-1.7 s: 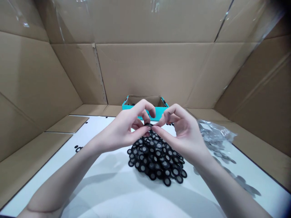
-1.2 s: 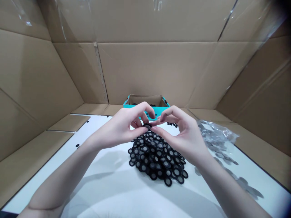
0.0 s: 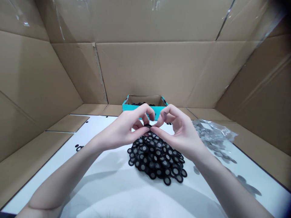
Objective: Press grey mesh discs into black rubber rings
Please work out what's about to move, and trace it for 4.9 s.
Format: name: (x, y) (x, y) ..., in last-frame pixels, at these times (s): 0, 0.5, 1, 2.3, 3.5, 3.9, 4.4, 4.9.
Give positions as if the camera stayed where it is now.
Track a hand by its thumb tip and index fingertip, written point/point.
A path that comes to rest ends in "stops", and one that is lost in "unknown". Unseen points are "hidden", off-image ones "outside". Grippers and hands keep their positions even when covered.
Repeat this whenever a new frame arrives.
black rubber ring with grey mesh: (148, 127) (147, 125) (148, 124) (149, 121) (151, 125) (153, 125) (152, 128) (155, 124)
left hand: (148, 128)/(151, 124) (148, 126)/(150, 122) (148, 125)/(148, 117) (151, 125)/(154, 114) (152, 128)/(162, 115) (157, 134)/(169, 120) (147, 127)/(168, 122) (148, 123)/(160, 115)
right hand: (152, 127)/(162, 124) (151, 125)/(161, 123) (152, 125)/(165, 124) (152, 123)/(162, 120) (149, 125)/(158, 116) (151, 126)/(161, 115) (148, 131)/(158, 116) (153, 127)/(162, 115)

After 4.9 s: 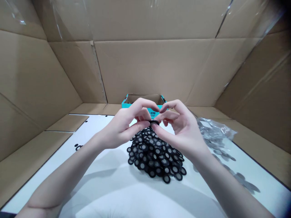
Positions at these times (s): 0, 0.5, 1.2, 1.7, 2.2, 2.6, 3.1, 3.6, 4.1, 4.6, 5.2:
black rubber ring with grey mesh: (154, 122) (154, 124) (152, 127) (151, 130) (143, 137) hidden hidden hidden hidden hidden hidden
black rubber ring: hidden hidden hidden hidden hidden hidden hidden (88, 141) (103, 135) (114, 135) (145, 114)
grey mesh disc: hidden hidden hidden hidden hidden hidden hidden hidden (200, 150) (200, 146) (150, 119)
left hand: (147, 122)/(158, 114) (147, 123)/(157, 118) (149, 123)/(166, 125) (146, 127)/(168, 127) (131, 132)/(139, 121) (105, 123)/(108, 117) (77, 150)/(82, 143) (86, 144)/(87, 141) (104, 138)/(101, 137) (115, 137)/(112, 136) (149, 120)/(145, 108)
right hand: (152, 126)/(161, 113) (154, 126)/(166, 115) (149, 128)/(159, 113) (149, 131)/(155, 116) (145, 138)/(143, 139) (148, 123)/(147, 126) (185, 135)/(188, 141) (195, 149)/(193, 147) (200, 146)/(200, 144) (200, 144)/(201, 146) (153, 117)/(150, 117)

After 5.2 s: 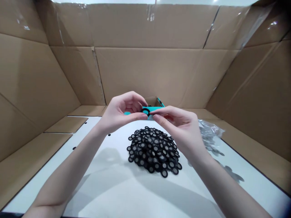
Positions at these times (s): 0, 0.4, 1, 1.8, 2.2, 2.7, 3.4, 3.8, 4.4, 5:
black rubber ring: (145, 112) (149, 117) (150, 118) (149, 125) (148, 124) (148, 126) (148, 118) (146, 123) (147, 120) (145, 123)
grey mesh disc: (151, 116) (150, 117) (150, 118) (149, 125) (148, 125) (148, 127) (148, 118) (147, 123) (147, 120) (146, 123)
left hand: (150, 117)/(146, 107) (153, 128)/(154, 109) (148, 118)/(154, 106) (145, 125)/(152, 118) (146, 124)/(150, 117) (146, 127)/(149, 121) (150, 121)/(150, 110) (144, 125)/(148, 120) (148, 120)/(151, 114) (145, 123)/(151, 117)
right hand: (153, 115)/(150, 115) (151, 116)/(155, 111) (153, 119)/(156, 112) (154, 126)/(161, 118) (152, 124)/(162, 120) (152, 126)/(162, 121) (152, 118)/(161, 116) (151, 121)/(163, 121) (152, 119)/(157, 119) (152, 122)/(158, 119)

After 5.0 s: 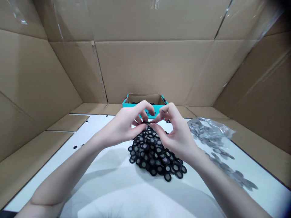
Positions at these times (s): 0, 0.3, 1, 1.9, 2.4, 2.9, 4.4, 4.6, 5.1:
black rubber ring: (147, 124) (148, 122) (148, 119) (150, 118) (153, 118) (154, 126) (152, 126) (153, 126) (154, 128)
grey mesh disc: (147, 124) (148, 123) (149, 120) (150, 119) (152, 119) (154, 126) hidden hidden hidden
left hand: (146, 124)/(153, 118) (149, 123)/(154, 117) (148, 121)/(152, 114) (150, 121)/(155, 113) (153, 127)/(160, 108) (156, 127)/(169, 124) (145, 123)/(162, 121) (149, 123)/(166, 121) (147, 125)/(157, 113)
right hand: (155, 123)/(161, 121) (155, 122)/(159, 118) (154, 119)/(162, 117) (154, 119)/(165, 117) (157, 118)/(169, 114) (153, 123)/(165, 113) (153, 126)/(159, 120) (155, 127)/(156, 119) (153, 130)/(153, 120)

